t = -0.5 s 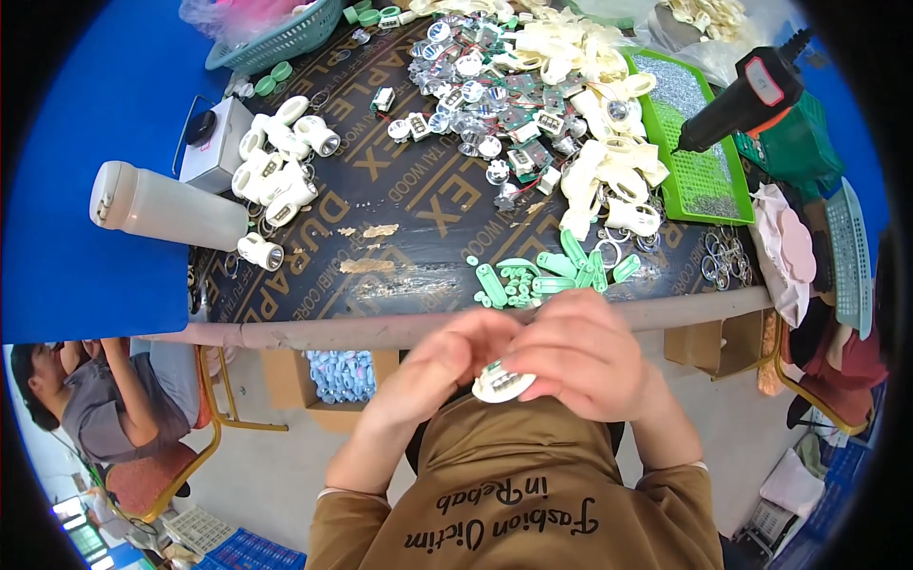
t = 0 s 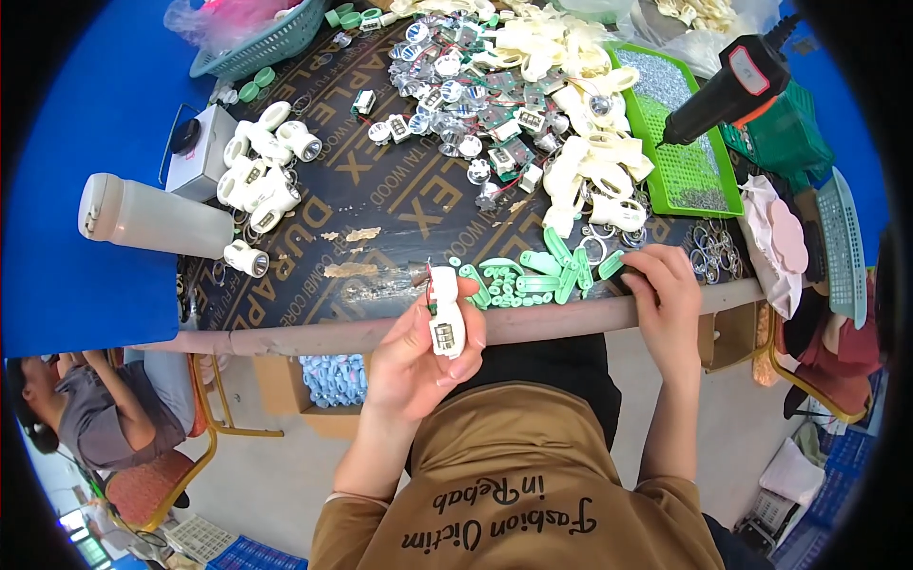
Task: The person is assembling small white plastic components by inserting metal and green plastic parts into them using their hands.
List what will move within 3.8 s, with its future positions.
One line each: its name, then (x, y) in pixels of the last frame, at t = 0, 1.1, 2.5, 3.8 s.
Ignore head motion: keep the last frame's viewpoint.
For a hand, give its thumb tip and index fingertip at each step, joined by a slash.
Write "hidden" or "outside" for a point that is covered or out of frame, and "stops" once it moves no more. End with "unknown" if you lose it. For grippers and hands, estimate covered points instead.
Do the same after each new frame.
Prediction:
white flashlight shell with battery module: (447, 316) (461, 305) (488, 306) (475, 328)
silver reflector cup: hidden hidden (515, 266) (501, 320)
left hand: (412, 310)/(469, 287) (438, 306)/(481, 270) (491, 305)/(501, 297) (486, 347)/(476, 297)
right hand: (632, 277)/(630, 262) (579, 312)/(583, 304) (521, 271)/(527, 266) (508, 332)/(519, 307)

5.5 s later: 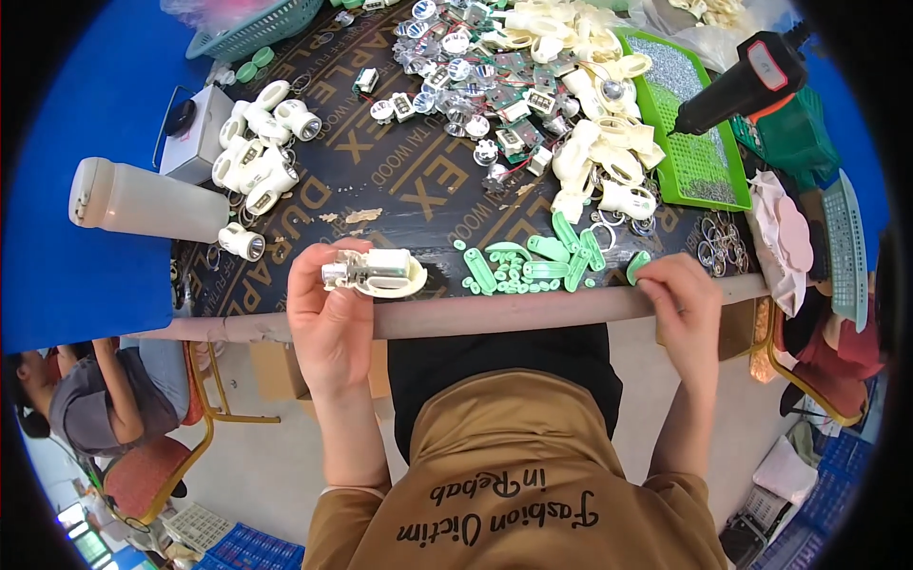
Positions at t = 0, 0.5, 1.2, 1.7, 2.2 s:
white flashlight shell with battery module: (385, 272) (444, 271) (505, 266) stops
silver reflector cup: (337, 274) (393, 278) (473, 292) (477, 295) (480, 297)
small green plastic button: hidden (589, 286) (527, 295) hidden hidden
left hand: (345, 292)/(329, 247) (415, 301)/(383, 254) (500, 323)/(477, 292) (512, 329)/(500, 304) (495, 319)/(477, 282)
right hand: (649, 282)/(647, 274) (607, 287)/(604, 280) (551, 299)/(552, 283) (544, 316)/(542, 278) (541, 312)/(527, 280)

